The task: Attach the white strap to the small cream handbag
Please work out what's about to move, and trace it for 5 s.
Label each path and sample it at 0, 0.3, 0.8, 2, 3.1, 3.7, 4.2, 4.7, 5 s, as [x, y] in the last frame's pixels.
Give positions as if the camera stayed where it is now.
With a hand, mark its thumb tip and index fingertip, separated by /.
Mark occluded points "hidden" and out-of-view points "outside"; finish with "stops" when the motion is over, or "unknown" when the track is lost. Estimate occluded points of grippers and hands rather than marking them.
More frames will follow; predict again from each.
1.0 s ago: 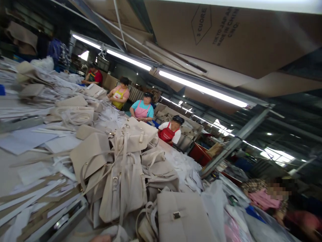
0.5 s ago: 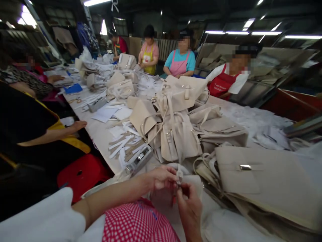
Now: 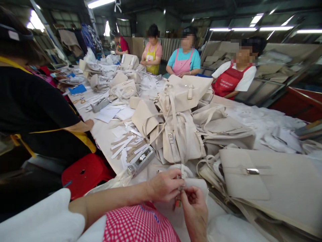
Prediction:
small cream handbag: [184, 195] [184, 195] [183, 194] [188, 189] [191, 187] [191, 190] [192, 190] [190, 189] [189, 189]
left hand: [179, 193]/[183, 192] [179, 191]/[177, 194] [176, 186]/[176, 187] [199, 168]/[195, 172] [197, 177]/[191, 178] [197, 179]/[192, 180] [198, 179]/[192, 180] [196, 178]/[190, 180] [195, 179]/[190, 180]
right hand: [181, 189]/[185, 192] [180, 189]/[184, 193] [180, 190]/[181, 193] [192, 232]/[189, 226] outside outside unknown

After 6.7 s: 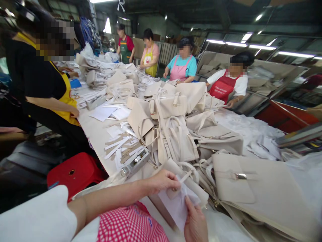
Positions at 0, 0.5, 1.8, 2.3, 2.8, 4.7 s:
small cream handbag: [179, 190] [178, 190] [172, 188] [174, 188] [175, 192] [178, 189]
white tissue wrapping strip: [177, 203] [175, 189] [177, 179] [174, 179] [174, 181] [177, 183]
left hand: [182, 188]/[178, 189] [180, 187]/[176, 189] [174, 188]/[173, 181] [170, 188]/[166, 181] [170, 189]/[171, 188] [184, 186]/[182, 186]
right hand: [186, 194]/[183, 190] [185, 187]/[184, 184] [184, 177]/[188, 174] [184, 174]/[187, 169] [180, 176]/[184, 170] [176, 211]/[178, 199]

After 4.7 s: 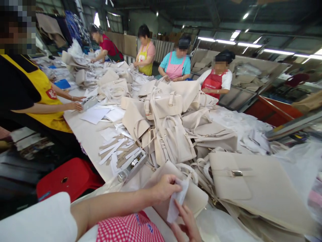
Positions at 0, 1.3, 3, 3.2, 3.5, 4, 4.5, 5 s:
small cream handbag: [177, 194] [180, 194] [183, 200] [177, 198] [175, 202] [174, 202] [174, 200] [174, 198]
white tissue wrapping strip: [178, 198] [177, 192] [180, 186] [177, 186] [179, 189] [178, 189] [174, 189] [166, 205]
left hand: [183, 190]/[181, 189] [185, 190]/[179, 188] [182, 185]/[178, 188] [177, 187]/[177, 191] [177, 191]/[178, 195] [176, 189]/[178, 191] [176, 188]/[171, 188] [177, 200]/[176, 194]
right hand: [177, 218]/[178, 203] [183, 185]/[179, 183] unknown

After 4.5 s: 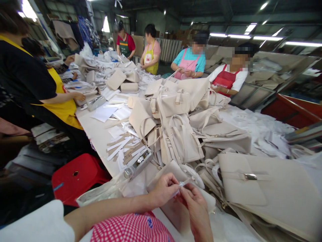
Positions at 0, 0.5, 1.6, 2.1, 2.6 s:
small cream handbag: [180, 198] [180, 197] [184, 205] [170, 203] hidden
white tissue wrapping strip: [180, 188] [171, 203] [175, 197] [192, 189] hidden
left hand: [182, 187]/[177, 186] [183, 199]/[182, 193] [173, 203]/[171, 201] [168, 156]/[174, 143] [190, 151]/[190, 154]
right hand: [181, 186]/[183, 184] [187, 188]/[187, 180] [182, 177]/[178, 165] [257, 193]/[220, 174] unknown

